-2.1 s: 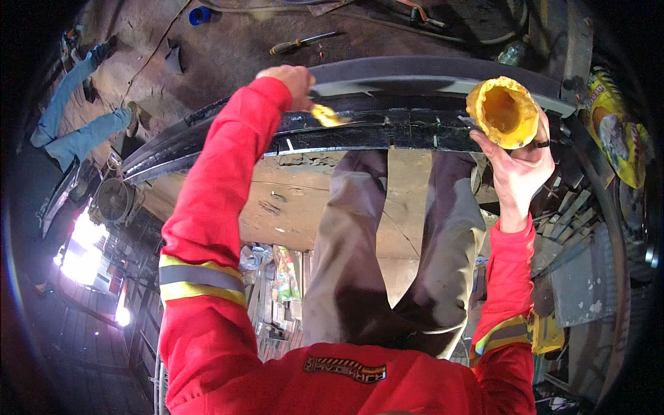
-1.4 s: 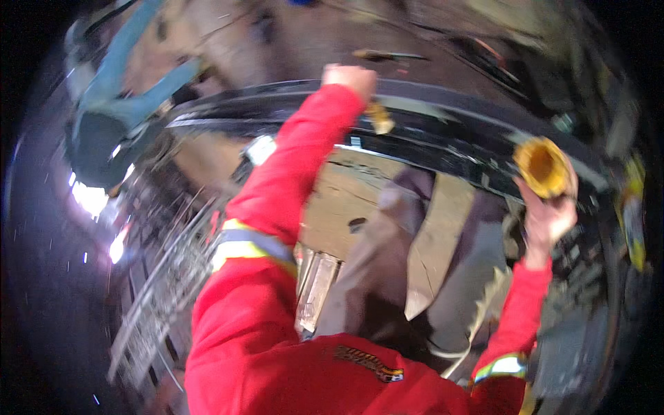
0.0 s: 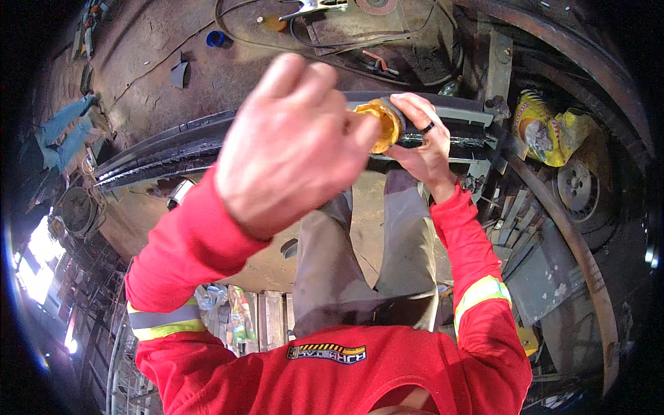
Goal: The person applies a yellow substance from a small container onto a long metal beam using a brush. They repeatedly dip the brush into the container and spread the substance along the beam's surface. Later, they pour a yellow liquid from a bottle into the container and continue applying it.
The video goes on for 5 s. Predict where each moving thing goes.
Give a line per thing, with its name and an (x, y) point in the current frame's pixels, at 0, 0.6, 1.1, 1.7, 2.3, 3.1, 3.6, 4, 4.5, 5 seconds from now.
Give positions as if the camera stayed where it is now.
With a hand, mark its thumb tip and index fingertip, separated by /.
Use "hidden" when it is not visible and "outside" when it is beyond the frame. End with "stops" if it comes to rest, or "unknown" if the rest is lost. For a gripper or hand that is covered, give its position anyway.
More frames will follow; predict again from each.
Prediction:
yellow-handled paintbrush: (371, 127) (356, 134) (309, 127) (260, 109) (290, 115) (329, 115) (353, 119) (350, 112) (365, 120) (372, 114)
small yellow-coated container: (379, 126) (365, 131) (367, 117) (353, 106) (386, 93) (461, 103) (469, 119) (466, 121) (465, 123) (471, 131)
left hand: (338, 145)/(339, 131) (342, 129)/(337, 119) (286, 139)/(277, 130) (245, 143)/(226, 130) (252, 139)/(244, 126) (318, 112)/(309, 107) (347, 112)/(339, 103) (343, 109)/(338, 100) (356, 117)/(354, 106) (360, 110)/(354, 100)
right hand: (384, 143)/(395, 99) (373, 147)/(381, 108) (369, 137)/(387, 99) (352, 131)/(372, 92) (377, 114)/(401, 85) (443, 118)/(469, 99) (454, 134)/(477, 116) (450, 135)/(472, 118) (451, 137)/(470, 120) (458, 143)/(476, 127)

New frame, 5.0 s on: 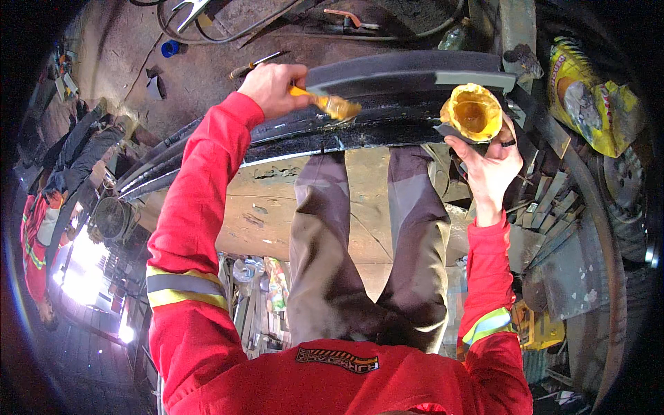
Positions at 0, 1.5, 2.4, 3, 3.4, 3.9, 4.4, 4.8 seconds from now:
yellow-handled paintbrush: (325, 102) (318, 117) (348, 108) (368, 104) (382, 103) (321, 249) (234, 207) (241, 243)
small yellow-coated container: (472, 114) (474, 121) (499, 121) (505, 123) (508, 120) (414, 141) (339, 144) (323, 170)
left hand: (307, 101)/(296, 90) (297, 111)/(293, 96) (343, 95)/(333, 77) (373, 78)/(367, 77) (374, 96)/(361, 85) (211, 244)/(189, 244) (254, 242)/(235, 239) (224, 239)/(207, 234)
right hand: (448, 138)/(481, 106) (452, 146)/(488, 112) (480, 146)/(511, 112) (489, 145)/(516, 115) (491, 145)/(519, 109) (409, 166)/(438, 108) (337, 176)/(343, 129) (329, 187)/(325, 146)

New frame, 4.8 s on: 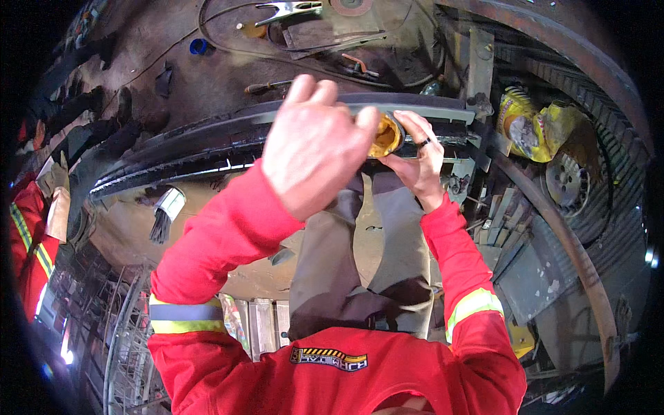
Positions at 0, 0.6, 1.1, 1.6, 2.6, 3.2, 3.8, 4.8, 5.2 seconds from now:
yellow-handled paintbrush: (380, 133) (385, 129) (403, 99) (379, 126) (396, 122) (412, 120) (453, 126) (471, 131) (474, 126)
small yellow-coated container: (385, 135) (423, 131) (455, 124) (493, 126) (519, 153) (520, 152) (522, 149) (528, 153) (529, 154)
left hand: (352, 139)/(352, 126) (365, 131)/(351, 126) (375, 96)/(360, 94) (364, 121)/(352, 121) (399, 113)/(388, 102) (413, 110)/(406, 100) (449, 115)/(450, 112) (468, 123)/(469, 119) (465, 112)/(464, 109)
right hand: (379, 153)/(398, 115) (417, 147)/(443, 118) (445, 138)/(466, 121) (477, 136)/(499, 120) (506, 161)/(519, 148) (505, 160)/(520, 147) (507, 156)/(518, 147) (513, 159)/(528, 150) (513, 159)/(531, 151)

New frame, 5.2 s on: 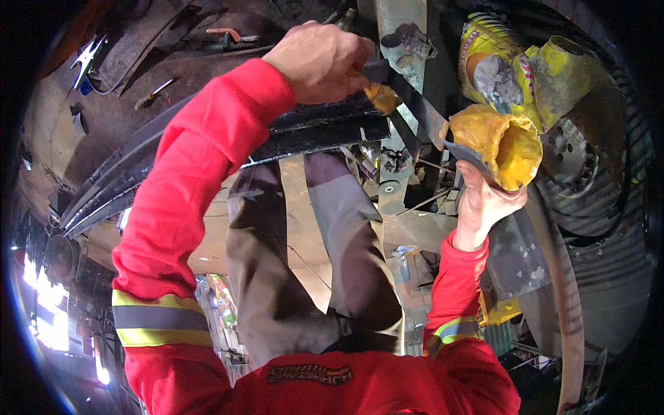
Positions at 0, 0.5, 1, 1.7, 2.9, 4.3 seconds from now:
yellow-handled paintbrush: (377, 93) (381, 82) (372, 99) (324, 84) (230, 133) (271, 170)
small yellow-coated container: (495, 146) (497, 149) (493, 151) (485, 142) (419, 162) (400, 193)
left hand: (353, 72)/(352, 66) (372, 74)/(358, 58) (364, 89)/(337, 76) (311, 90)/(298, 74) (218, 141)/(202, 133) (269, 202)/(275, 190)
right hand: (454, 158)/(500, 136) (458, 161)/(498, 144) (458, 166)/(492, 148) (448, 157)/(485, 133) (386, 181)/(423, 153) (388, 192)/(402, 193)

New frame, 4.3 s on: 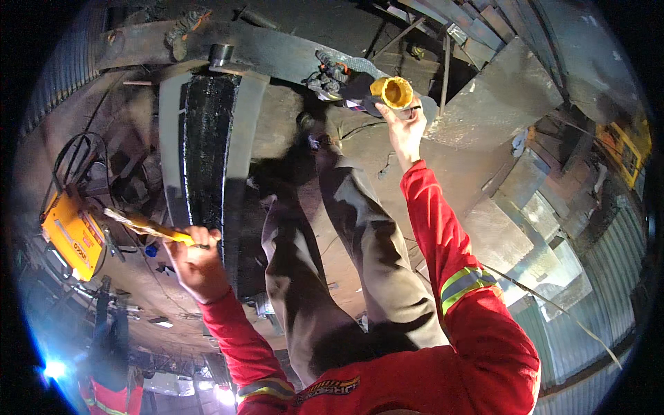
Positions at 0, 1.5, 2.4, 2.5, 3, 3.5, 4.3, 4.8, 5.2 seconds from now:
yellow-handled paintbrush: (154, 228) (252, 246) (254, 241) (252, 240) (247, 239) (243, 239) stops
left hand: (182, 245)/(181, 233) (269, 255)/(266, 254) (273, 250)/(271, 249) (273, 250)/(271, 248) (270, 249)/(268, 248) (267, 248)/(264, 247) stops
right hand: (378, 107)/(397, 92) (223, 61)/(224, 58) (212, 78)/(210, 72) (211, 77)/(209, 73) (211, 78)/(213, 75) (221, 67)/(221, 65) (211, 73)/(212, 72) (209, 68)/(212, 65) (207, 75)/(208, 74)

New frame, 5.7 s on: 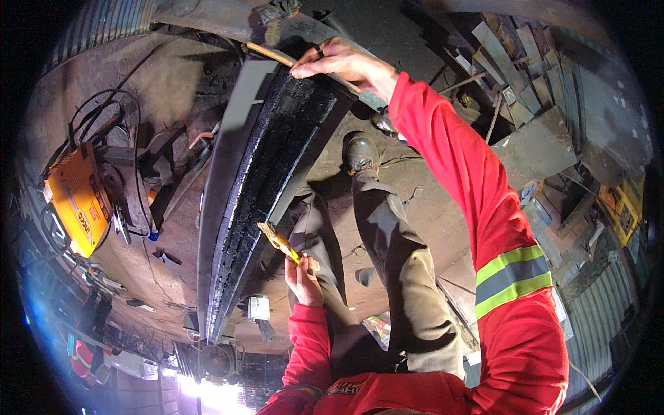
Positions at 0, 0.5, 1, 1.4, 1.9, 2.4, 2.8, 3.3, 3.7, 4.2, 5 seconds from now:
yellow-handled paintbrush: (280, 244) (279, 244) (279, 244) (279, 244) (279, 245) (278, 243) (278, 244) (276, 243) (275, 244) (275, 243) (307, 239)
left hand: (303, 257)/(301, 258) (301, 257)/(299, 258) (302, 258)/(301, 258) (301, 258)/(298, 258) (300, 259)/(297, 260) (300, 259)/(298, 258) (299, 260)/(297, 259) (298, 261)/(296, 259) (297, 262)/(297, 259) (295, 261)/(295, 258) (320, 260)/(315, 257)
right hand: (298, 74)/(293, 74) (327, 50)/(323, 49) (357, 36)/(357, 34) (371, 56)/(370, 51) (379, 52)/(374, 46) (378, 60)/(383, 53) (384, 60)/(384, 52) (385, 52)/(384, 43) (388, 59)/(392, 54) (385, 67)/(383, 61) (474, 101)/(454, 80)

